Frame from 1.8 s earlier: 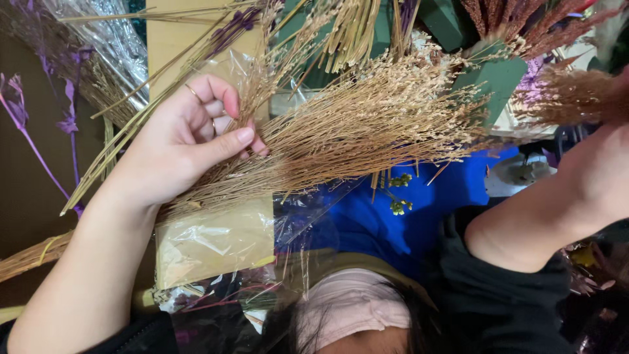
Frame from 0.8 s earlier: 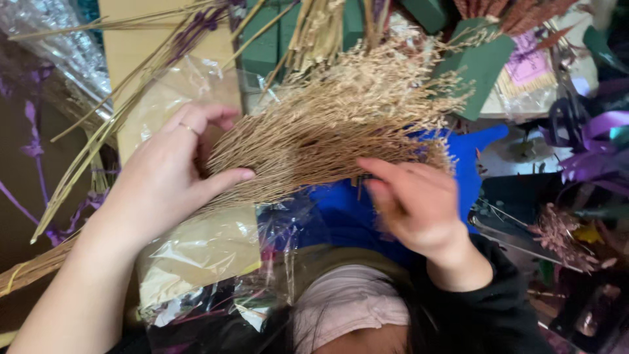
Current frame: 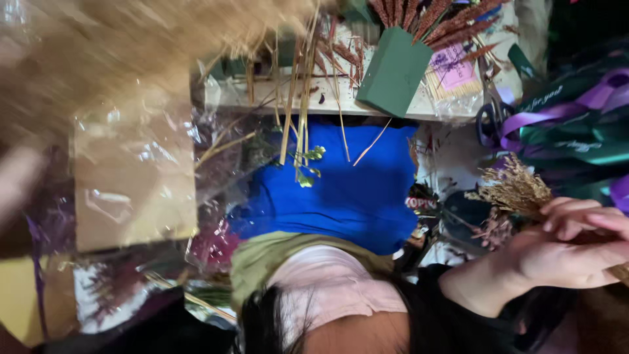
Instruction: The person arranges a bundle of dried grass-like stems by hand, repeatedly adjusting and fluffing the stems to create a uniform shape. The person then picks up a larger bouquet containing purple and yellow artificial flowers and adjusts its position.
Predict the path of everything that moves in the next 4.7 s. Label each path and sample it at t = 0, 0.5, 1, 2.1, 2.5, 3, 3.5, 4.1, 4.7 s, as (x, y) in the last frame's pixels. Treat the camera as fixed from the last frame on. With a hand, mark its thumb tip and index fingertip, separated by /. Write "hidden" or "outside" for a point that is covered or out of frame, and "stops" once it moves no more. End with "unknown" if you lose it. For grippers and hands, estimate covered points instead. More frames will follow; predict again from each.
large bundle of dried tan grass: (88, 64) (164, 42) (240, 21) stops
small bunch of dried tan grass: (531, 200) (532, 219) (544, 214) (583, 149) (483, 10) (484, 38) stops
purple and yellow flower arrangement in green foam: (405, 31) (405, 31) (453, 41) (401, 14) (274, 24) (306, 139) (232, 29) (241, 42) hidden
left hand: (106, 168)/(100, 104) (348, 75)/(337, 30) (452, 46)/(417, 24) (362, 31)/outside (292, 82)/(310, 84) (280, 106)/(285, 65) (279, 96)/(284, 58) (279, 110)/(285, 74) unknown
right hand: outside/(590, 221) (605, 256)/(562, 223) (615, 255)/(568, 227) (545, 154)/(533, 145) (432, 90)/(442, 49) (457, 91)/(468, 80) (481, 77)/(490, 80) (484, 76)/(482, 74) (462, 111)/(468, 118)

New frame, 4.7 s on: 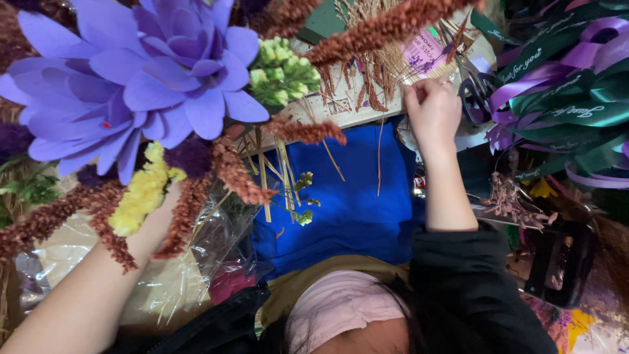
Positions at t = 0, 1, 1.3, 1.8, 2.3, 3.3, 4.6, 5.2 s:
purple and yellow flower arrangement in green foam: hidden hidden hidden hidden hidden hidden (173, 54) (180, 65)
right hand: (408, 87)/(416, 93) (420, 51)/(424, 47) (432, 45)/(437, 35) (431, 93)/(433, 96) (422, 113)/(430, 96) (441, 89)/(435, 88) (453, 16)/(454, 9) (454, 26)/(457, 21)

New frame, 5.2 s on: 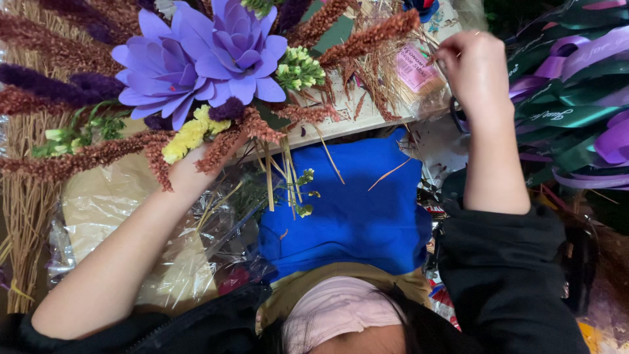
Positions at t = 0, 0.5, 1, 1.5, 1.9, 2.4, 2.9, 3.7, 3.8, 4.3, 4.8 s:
purple and yellow flower arrangement in green foam: (208, 77) (210, 79) (209, 75) (214, 74) (235, 88) (273, 95) (281, 96) (289, 102) (290, 102) (257, 97) (174, 98)
left hand: (237, 140)/(242, 115) (243, 146)/(245, 118) (249, 142)/(247, 116) (248, 146)/(244, 110) (258, 152)/(259, 118) (261, 162)/(263, 131) (269, 167)/(274, 140) (277, 173)/(282, 149) (277, 173)/(282, 149) (261, 159)/(258, 134) (245, 157)/(239, 133)
right hand: (447, 48)/(449, 43) (448, 50)/(448, 41) (422, 60)/(426, 42) (422, 66)/(418, 59) (388, 64)/(383, 60) (349, 54)/(346, 45) (347, 53)/(342, 43) (339, 53)/(332, 42) (336, 52)/(329, 39) (357, 35)/(349, 23) (378, 57)/(373, 49)

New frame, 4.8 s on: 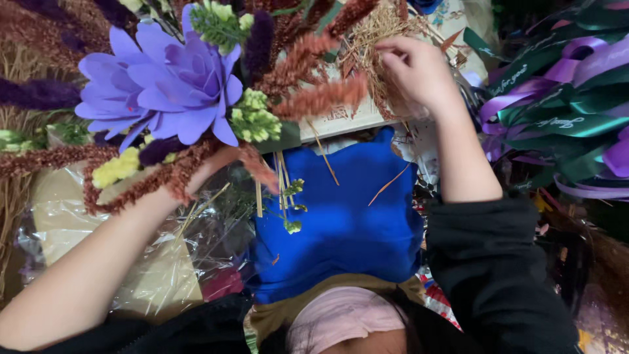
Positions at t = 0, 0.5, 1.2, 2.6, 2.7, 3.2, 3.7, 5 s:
purple and yellow flower arrangement in green foam: (177, 98) (207, 118) (213, 110) (251, 134) (252, 133) hidden hidden (213, 68)
single dried grass sprig: hidden hidden hidden (494, 91) (499, 97) (464, 42) hidden hidden
left hand: (248, 159)/(242, 135) (232, 183)/(227, 159) (257, 164)/(249, 143) (247, 176)/(242, 150) (246, 176)/(239, 149) unknown
right hand: (388, 60)/(383, 51) (419, 71)/(428, 65) (423, 94)/(422, 83) (290, 137)/(298, 115) (285, 139)/(291, 117) (333, 117)/(332, 97) (411, 77)/(423, 78) (358, 110)/(366, 98)

